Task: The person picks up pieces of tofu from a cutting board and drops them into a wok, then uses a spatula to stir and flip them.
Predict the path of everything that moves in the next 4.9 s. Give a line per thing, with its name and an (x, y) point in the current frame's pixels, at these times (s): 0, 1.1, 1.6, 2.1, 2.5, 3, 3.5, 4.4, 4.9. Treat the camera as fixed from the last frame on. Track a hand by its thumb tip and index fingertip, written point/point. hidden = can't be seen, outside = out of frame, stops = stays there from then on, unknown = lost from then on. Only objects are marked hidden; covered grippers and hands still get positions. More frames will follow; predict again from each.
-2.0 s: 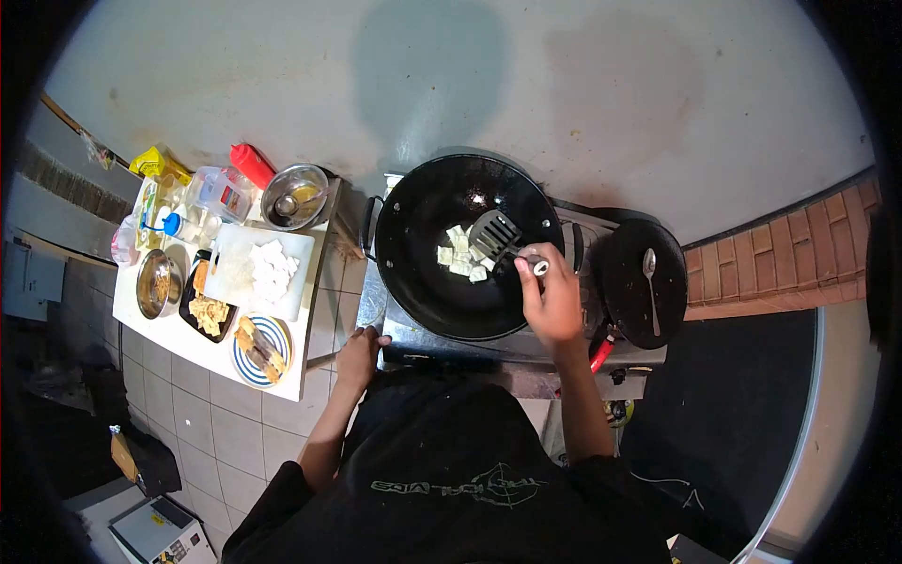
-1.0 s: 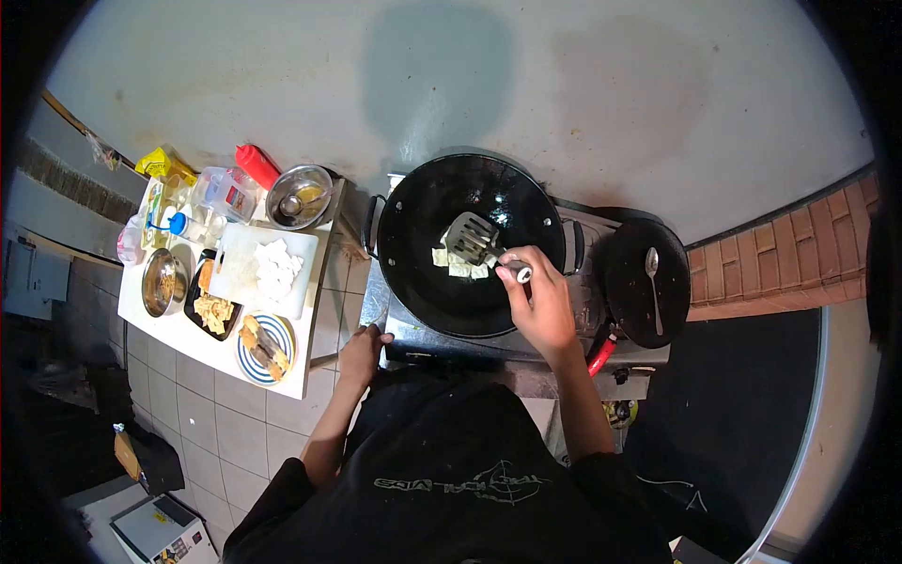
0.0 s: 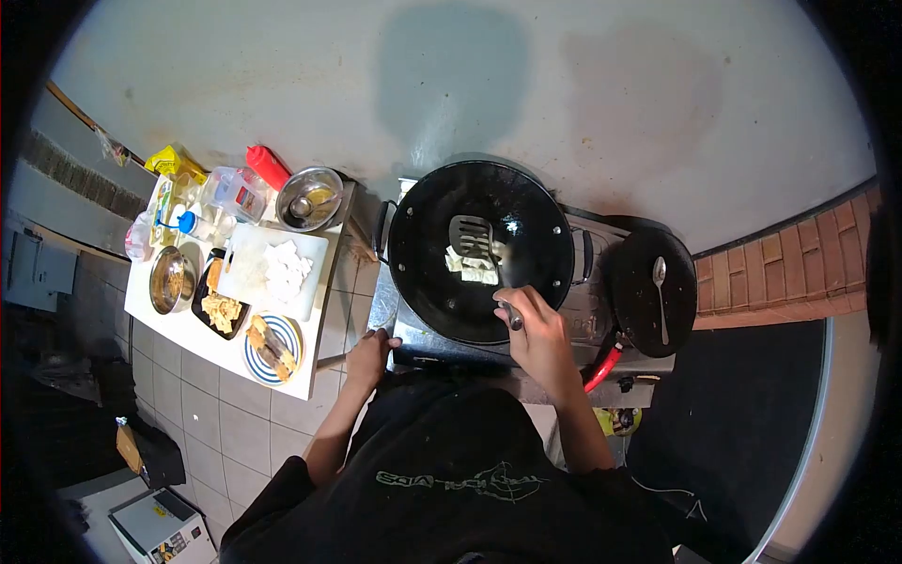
right hand: (511, 308)/(502, 297) (517, 316)/(503, 297) (511, 315)/(500, 300) (508, 299)/(509, 287) (512, 288)/(518, 278) (507, 282)/(511, 272) (495, 299)/(502, 287) (512, 309)/(516, 299) (508, 310)/(510, 300)

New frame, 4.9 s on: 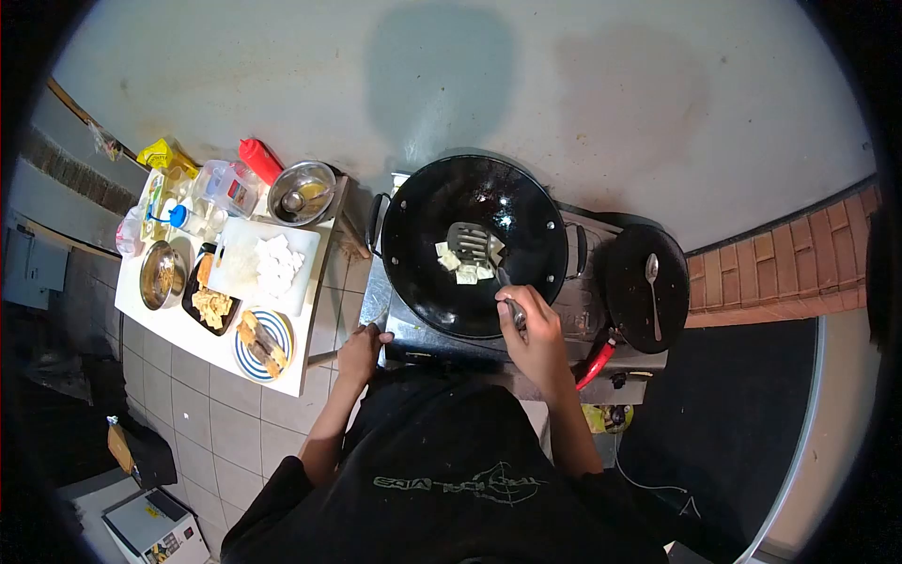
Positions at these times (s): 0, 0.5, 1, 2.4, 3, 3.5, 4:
black slotted spatula: (488, 259) (519, 253) (513, 245) (522, 236) (532, 265) (530, 270) (532, 261)
right hand: (503, 303)/(505, 293) (536, 290)/(541, 285) (529, 286)/(530, 281) (536, 263)/(542, 253) (523, 236)/(554, 221) (520, 234)/(553, 219) (527, 223)/(552, 207)

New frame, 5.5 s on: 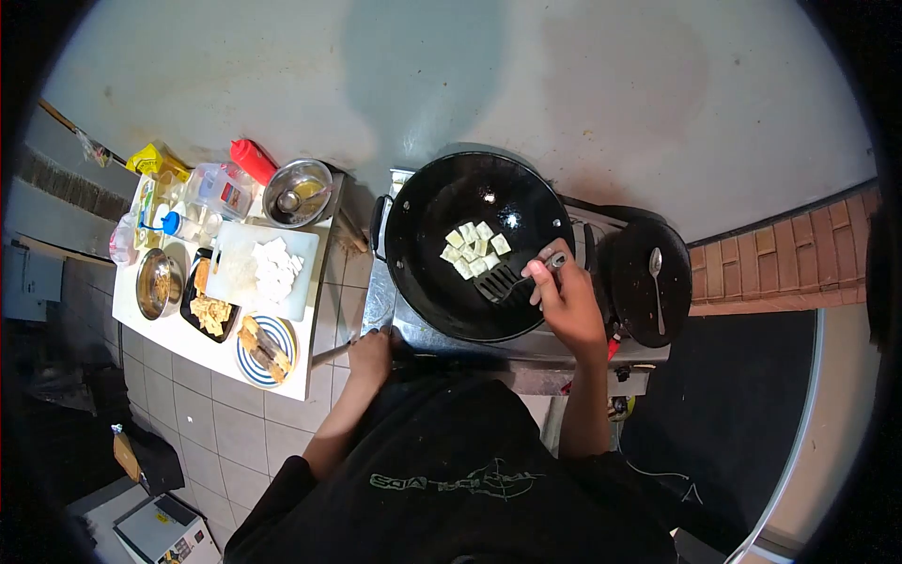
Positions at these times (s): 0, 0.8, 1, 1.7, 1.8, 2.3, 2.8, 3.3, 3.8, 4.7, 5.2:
black slotted spatula: (516, 275) (545, 274) (544, 260) (537, 264) (534, 265) (527, 269) (526, 264) (520, 263) (509, 264) (530, 277) (530, 279)
right hand: (534, 260)/(543, 267) (562, 264)/(569, 267) (557, 264)/(563, 261) (568, 259)/(566, 262) (566, 262)/(564, 265) (545, 276)/(549, 274) (542, 258)/(549, 260) (548, 255)/(550, 258) (552, 263)/(549, 271) (543, 297)/(547, 299) (540, 297)/(544, 298)

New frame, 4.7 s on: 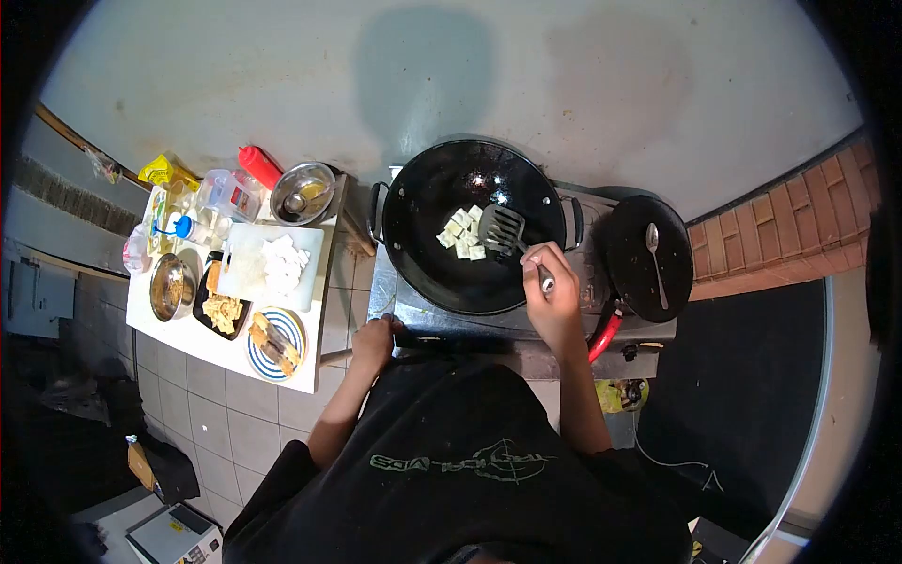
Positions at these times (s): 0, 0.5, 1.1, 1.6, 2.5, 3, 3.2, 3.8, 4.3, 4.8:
black slotted spatula: (514, 241) (515, 244) (515, 249) (509, 251) (516, 242) (478, 226) (476, 226) (477, 216) (491, 231) (489, 241)
right hand: (529, 260)/(533, 262) (527, 261)/(531, 261) (550, 263)/(551, 270) (536, 275)/(540, 278) (531, 261)/(534, 262) (485, 259)/(491, 255) (482, 258)/(488, 255) (486, 252)/(491, 250) (504, 258)/(509, 257) (501, 279)/(507, 276)

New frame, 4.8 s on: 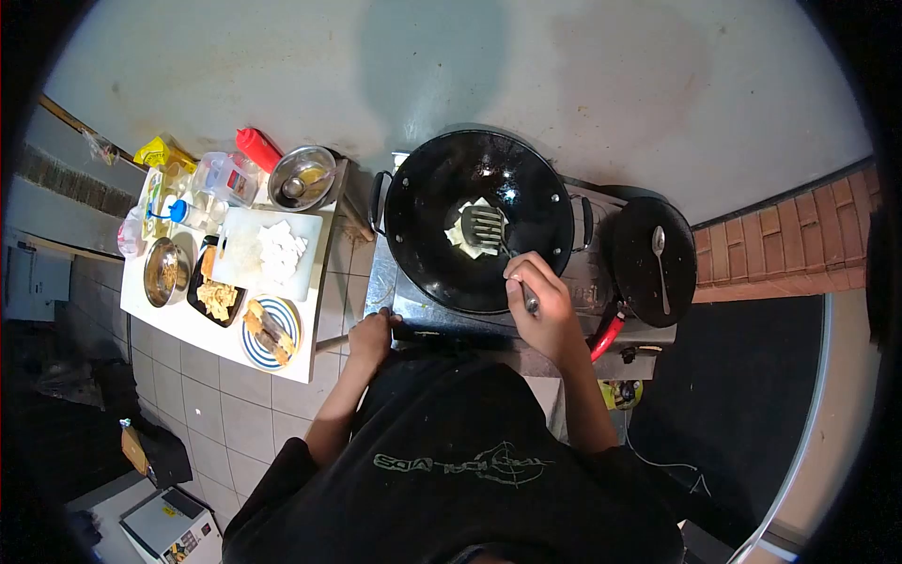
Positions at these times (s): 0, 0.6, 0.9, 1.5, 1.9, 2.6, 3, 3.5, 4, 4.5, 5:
black slotted spatula: (498, 241) (508, 240) (509, 244) (523, 242) (511, 241) (518, 212) (508, 214) (510, 217) (507, 217) (503, 221) (493, 216)
right hand: (509, 281)/(515, 279) (525, 267)/(530, 271) (545, 267)/(543, 275) (545, 273)/(547, 276) (532, 268)/(533, 275) (525, 243)/(536, 240) (514, 238)/(524, 235) (516, 238)/(523, 238) (520, 238)/(527, 240) (514, 243)/(522, 243) (510, 232)/(516, 234)

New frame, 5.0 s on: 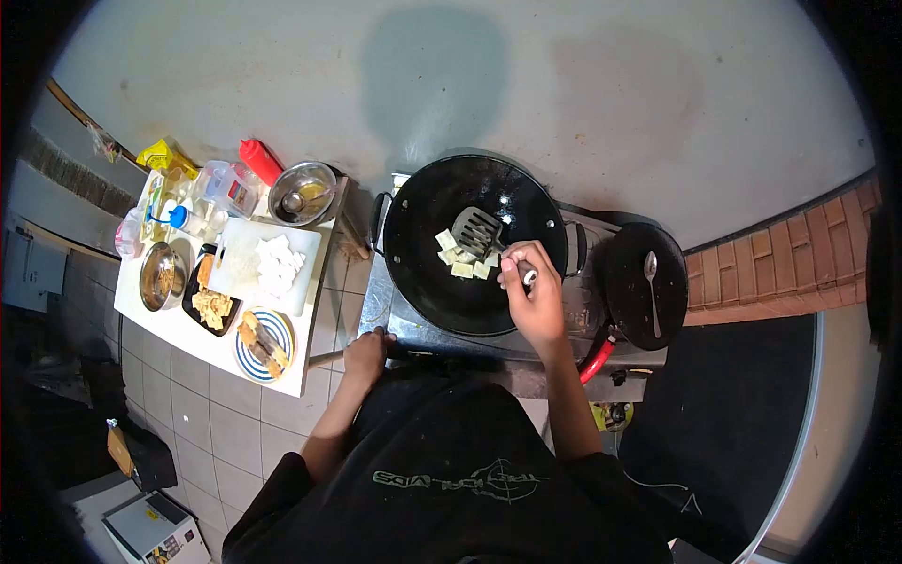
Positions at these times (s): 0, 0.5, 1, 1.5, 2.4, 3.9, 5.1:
black slotted spatula: (490, 241) (480, 250) (483, 249) (473, 259) (489, 244) (517, 253) (503, 240)
right hand: (506, 258)/(512, 260) (496, 273)/(504, 274) (492, 270)/(500, 270) (492, 285)/(500, 283) (496, 271)/(505, 269) (518, 282)/(526, 279) (503, 265)/(511, 263)

